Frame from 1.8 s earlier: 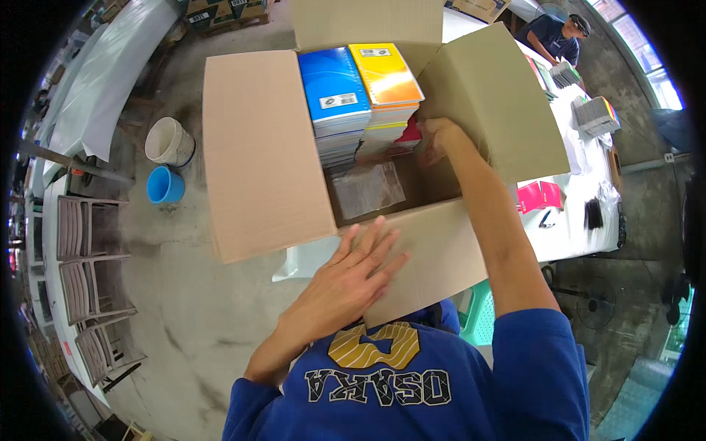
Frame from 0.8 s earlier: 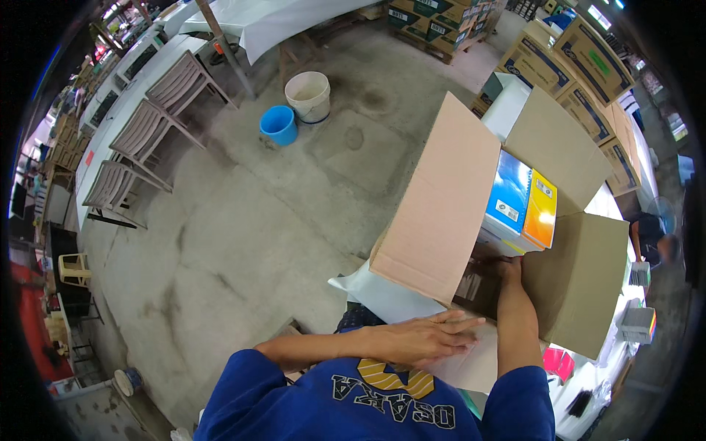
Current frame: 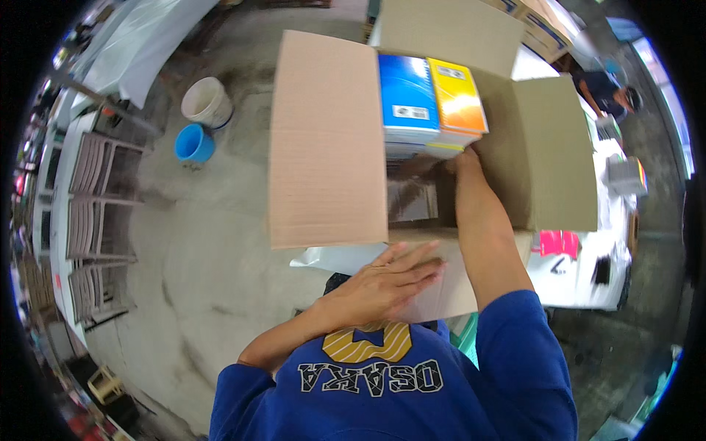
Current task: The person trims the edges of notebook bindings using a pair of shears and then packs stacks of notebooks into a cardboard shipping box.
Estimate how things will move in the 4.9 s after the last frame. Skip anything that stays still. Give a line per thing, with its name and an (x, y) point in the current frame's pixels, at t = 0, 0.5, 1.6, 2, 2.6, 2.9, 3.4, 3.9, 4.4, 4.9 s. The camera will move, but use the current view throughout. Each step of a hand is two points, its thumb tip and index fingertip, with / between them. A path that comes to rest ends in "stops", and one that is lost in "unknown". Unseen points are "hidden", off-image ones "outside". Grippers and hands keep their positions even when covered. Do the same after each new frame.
bundle of unbound pink notebooks: hidden hidden (472, 151) (478, 134) (591, 125) (528, 280) (535, 308) (550, 246) (544, 266) (560, 250)
left hand: (406, 303)/(440, 279) (401, 300)/(438, 277) (405, 301)/(441, 283) (406, 290)/(437, 276) (457, 292)/(488, 256) (513, 263)/(531, 255) (509, 275)/(530, 277) (527, 236)/(544, 235) (551, 255)/(544, 251) (562, 220)/(548, 217)
right hand: (462, 136)/(450, 135) (463, 140)/(453, 137) (455, 144)/(455, 145) (481, 122)/(475, 128) (612, 159)/(608, 137) (552, 311)/(572, 319) (549, 315)/(557, 323) (544, 281)/(554, 273) (574, 281)/(577, 254) (572, 250)/(565, 245)

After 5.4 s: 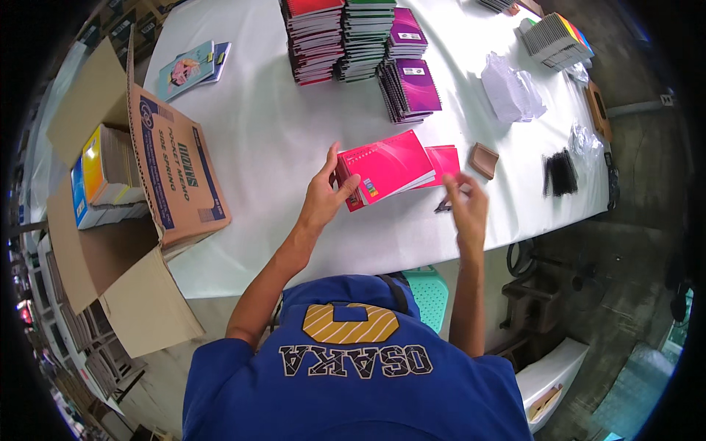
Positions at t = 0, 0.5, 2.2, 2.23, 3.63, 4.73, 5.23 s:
bundle of unbound pink notebooks: (385, 169) (388, 167) (382, 171) (381, 171) (358, 175) (411, 161) (411, 161)
pink notebook: hidden hidden hidden hidden (418, 172) (437, 127) (453, 117)
blue-handled cutters: (445, 204) (445, 204) (445, 204) (445, 204) (445, 204) (513, 202) (513, 202)
left hand: (356, 174)/(335, 145) (351, 179)/(338, 150) (350, 180)/(332, 150) (350, 181)/(332, 151) (313, 187)/(318, 176) (324, 193)/(303, 174) (424, 209)/(419, 185)
right hand: (440, 174)/(451, 170) (416, 158)/(420, 157) (424, 161)/(447, 163) (412, 165)/(432, 166) (449, 221)/(451, 207) (470, 140)/(473, 146) (481, 134)/(489, 134)

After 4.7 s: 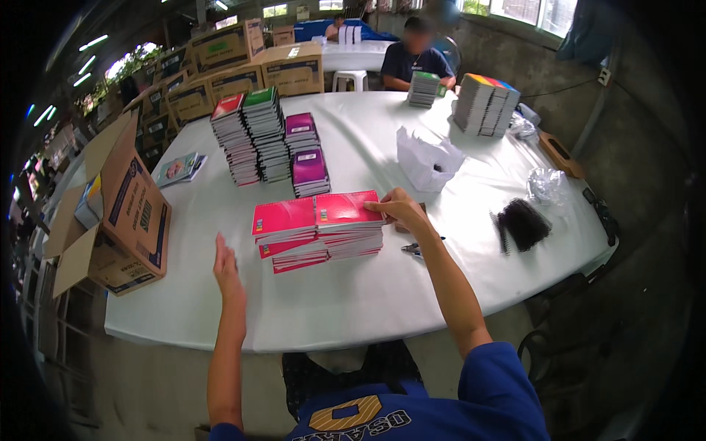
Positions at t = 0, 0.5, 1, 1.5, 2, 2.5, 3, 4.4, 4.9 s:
pink notebook: (349, 207) (368, 198) (347, 296) (339, 303) (339, 309) (338, 304) (341, 303) (336, 310) (333, 314)
brown pad: (415, 217) (415, 217) (415, 217) (415, 217) (415, 217) (415, 217) (415, 217) (411, 215) (377, 287)
black spiral coil: hidden hidden hidden hidden (508, 230) (404, 272) (389, 290) (394, 307) (392, 312)
left hand: (228, 251)/(219, 236) (303, 261)/(282, 226) (337, 309)/(305, 272) (368, 301)/(373, 274) (362, 307)/(369, 281) (368, 299)/(369, 272) (367, 299)/(370, 270) (369, 323)/(376, 294) (347, 319)/(346, 288)
right hand: (366, 201)/(381, 212) (386, 198)/(400, 198) (362, 301)/(364, 293) (389, 288)/(390, 272) (500, 221)/(504, 220) (399, 276)/(394, 268) (390, 292)/(383, 285) (398, 225)/(413, 213) (387, 293)/(373, 285)

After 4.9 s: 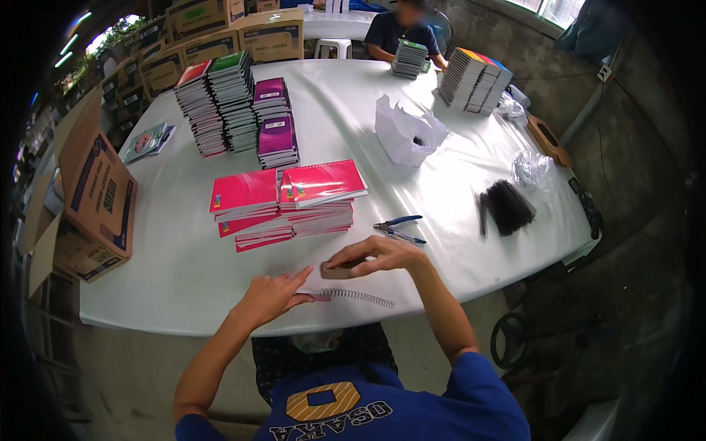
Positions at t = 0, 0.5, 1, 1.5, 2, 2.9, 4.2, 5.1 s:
pink notebook: (296, 295) (298, 287) (302, 282) (301, 279) (305, 280) (306, 264) (187, 276) (189, 277)
pink notebook: hidden hidden hidden hidden hidden (332, 180) (330, 180) (305, 289)
blue-handled cutters: (398, 228) (398, 228) (398, 228) (398, 228) (398, 228) (372, 252) (379, 254) (379, 254)
brown pad: (341, 269) (339, 268) (326, 271) (318, 263) (307, 261) (451, 212) stops
black spiral coil: (357, 295) (351, 279) (338, 278) (322, 277) (313, 275) (314, 264) (200, 269) (202, 274)
left hand: (309, 303)/(308, 268) (316, 293)/(308, 254) (306, 288)/(299, 246) (304, 282)/(271, 230) (302, 281)/(264, 233) (314, 288)/(300, 258) (216, 291)/(198, 258) (297, 294)/(280, 253)
right hand: (351, 277)/(337, 266) (349, 275)/(327, 267) (345, 270)/(321, 266) (330, 265)/(319, 260) (315, 263)/(306, 258) (372, 266)/(368, 246) (316, 202)/(307, 190) (319, 292)/(322, 284)

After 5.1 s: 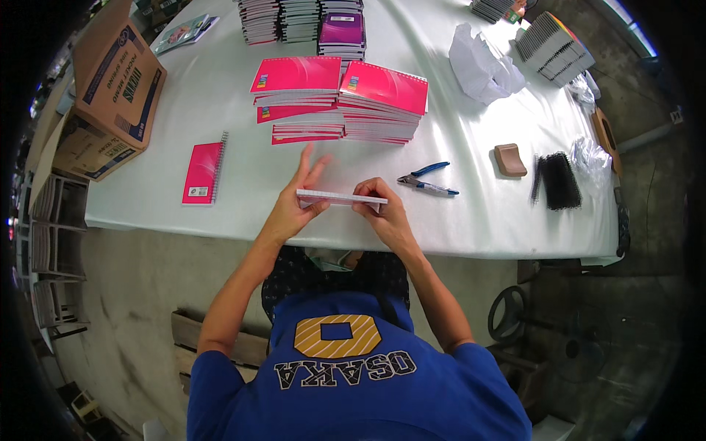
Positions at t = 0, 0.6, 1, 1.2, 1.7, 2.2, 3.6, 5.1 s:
pink notebook: (341, 200) (345, 199) (337, 201) (337, 195) (336, 196) (337, 194) (337, 194) (324, 206)
brown pad: (510, 160) (510, 160) (510, 160) (510, 160) (510, 160) (510, 160) (510, 160) (377, 196)
black spiral coil: hidden hidden hidden (521, 176) (460, 172) (400, 193) (403, 194) (386, 222)
left hand: (333, 203)/(320, 153) (372, 207)/(384, 176) (361, 208)/(373, 173) (366, 202)/(376, 165) (368, 204)/(376, 167) (371, 202)/(379, 164) (373, 200)/(388, 170) (354, 219)/(353, 153)
right hand: (355, 207)/(361, 198) (542, 162)/(542, 160) (542, 163)/(544, 156) (530, 154)/(530, 142) (449, 176)/(445, 163) (395, 198)/(388, 188) (389, 196)/(390, 188) (385, 203)/(363, 191)

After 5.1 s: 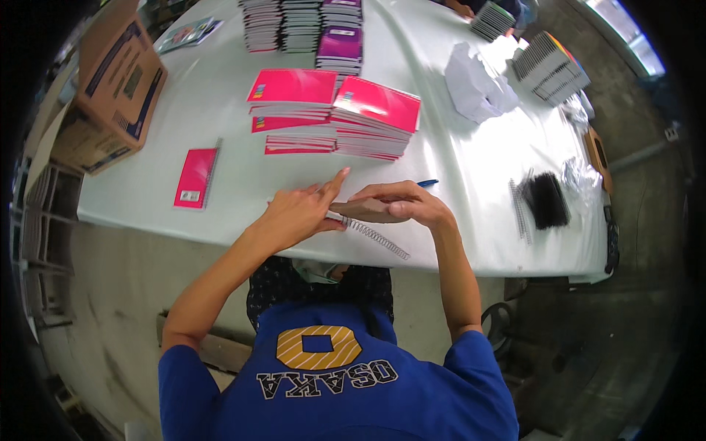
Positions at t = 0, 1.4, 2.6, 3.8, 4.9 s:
pink notebook: (312, 217) (312, 203) (318, 180) (228, 189) (182, 178)
pink notebook: (377, 104) (377, 104) (377, 104) (377, 104) (380, 136)
blue-handled cutters: (426, 185) (426, 185) (408, 194) stops
brown pad: (364, 209) (333, 188) (470, 176) (470, 176) hidden
black spiral coil: (373, 235) (332, 205) (320, 183) (215, 179) (165, 183)
left hand: (341, 231)/(343, 166) (320, 207)/(287, 140) (320, 203)/(314, 170) (187, 188)/(222, 152) (305, 154)/(263, 97)
right hand: (372, 216)/(352, 204) (343, 195)/(340, 187) (413, 207)/(414, 186) (270, 205)/(260, 173) (418, 133)/(425, 131)

